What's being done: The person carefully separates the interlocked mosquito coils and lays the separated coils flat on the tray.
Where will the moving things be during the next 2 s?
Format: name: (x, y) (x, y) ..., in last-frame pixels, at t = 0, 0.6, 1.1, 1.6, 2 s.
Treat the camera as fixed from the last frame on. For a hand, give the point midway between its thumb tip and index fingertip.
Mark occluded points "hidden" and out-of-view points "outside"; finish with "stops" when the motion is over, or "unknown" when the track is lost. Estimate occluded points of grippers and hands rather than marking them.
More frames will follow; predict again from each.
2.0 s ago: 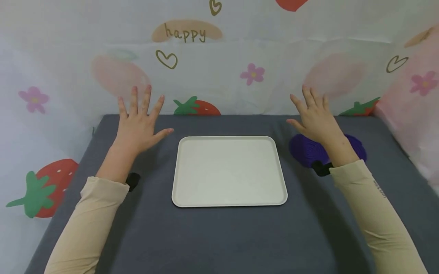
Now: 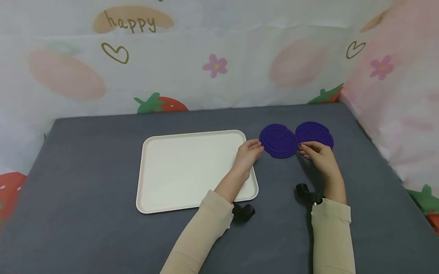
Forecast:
left hand: (256, 143) (258, 145) (259, 145) (261, 146) (267, 146)

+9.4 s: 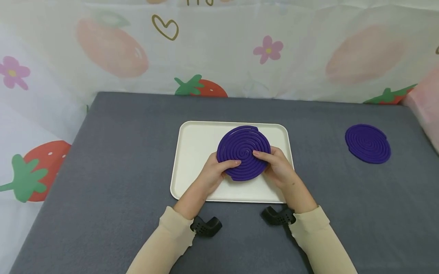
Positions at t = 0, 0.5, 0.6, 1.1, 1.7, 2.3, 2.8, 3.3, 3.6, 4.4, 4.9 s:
purple spiral mosquito coil: (244, 153) (245, 154) (245, 151) (244, 154) (248, 152) (249, 149) (249, 148) (252, 146) (249, 152) stops
purple spiral mosquito coil: (244, 153) (245, 154) (245, 151) (244, 154) (248, 152) (249, 149) (249, 148) (252, 146) (249, 152) stops
left hand: (236, 154) (237, 155) (236, 153) (235, 153) (237, 153) (228, 145) (229, 145) (230, 144) (237, 152) stops
right hand: (247, 149) (248, 151) (247, 149) (247, 152) (250, 148) (262, 139) (263, 138) (251, 147) (249, 150) (248, 151) (247, 153)

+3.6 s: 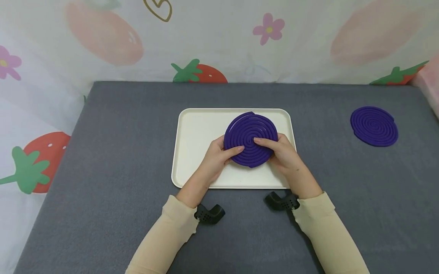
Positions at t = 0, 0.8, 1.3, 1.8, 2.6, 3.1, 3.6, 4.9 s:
purple spiral mosquito coil: (250, 139) (250, 140) (248, 141) (250, 138) (256, 136) (256, 134) (250, 130) (250, 130)
purple spiral mosquito coil: (250, 139) (250, 140) (248, 141) (250, 138) (256, 136) (257, 134) (252, 130) (252, 130)
right hand: (250, 137) (249, 139) (248, 141) (251, 138) (256, 133) (256, 131) (263, 125) (265, 126)

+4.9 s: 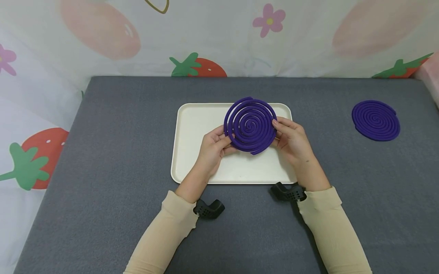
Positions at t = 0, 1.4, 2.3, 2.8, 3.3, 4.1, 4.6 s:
purple spiral mosquito coil: (250, 126) (250, 125) (243, 126) (243, 126) (240, 125) (235, 120) (225, 117)
purple spiral mosquito coil: (252, 126) (253, 125) (246, 126) (246, 127) (247, 126) (245, 121) (253, 114)
left hand: (232, 131) (235, 131) (233, 132) (232, 131) (231, 131) (226, 127) (222, 125)
right hand: (265, 121) (267, 122) (262, 125) (262, 125) (263, 124) (256, 129) (263, 123)

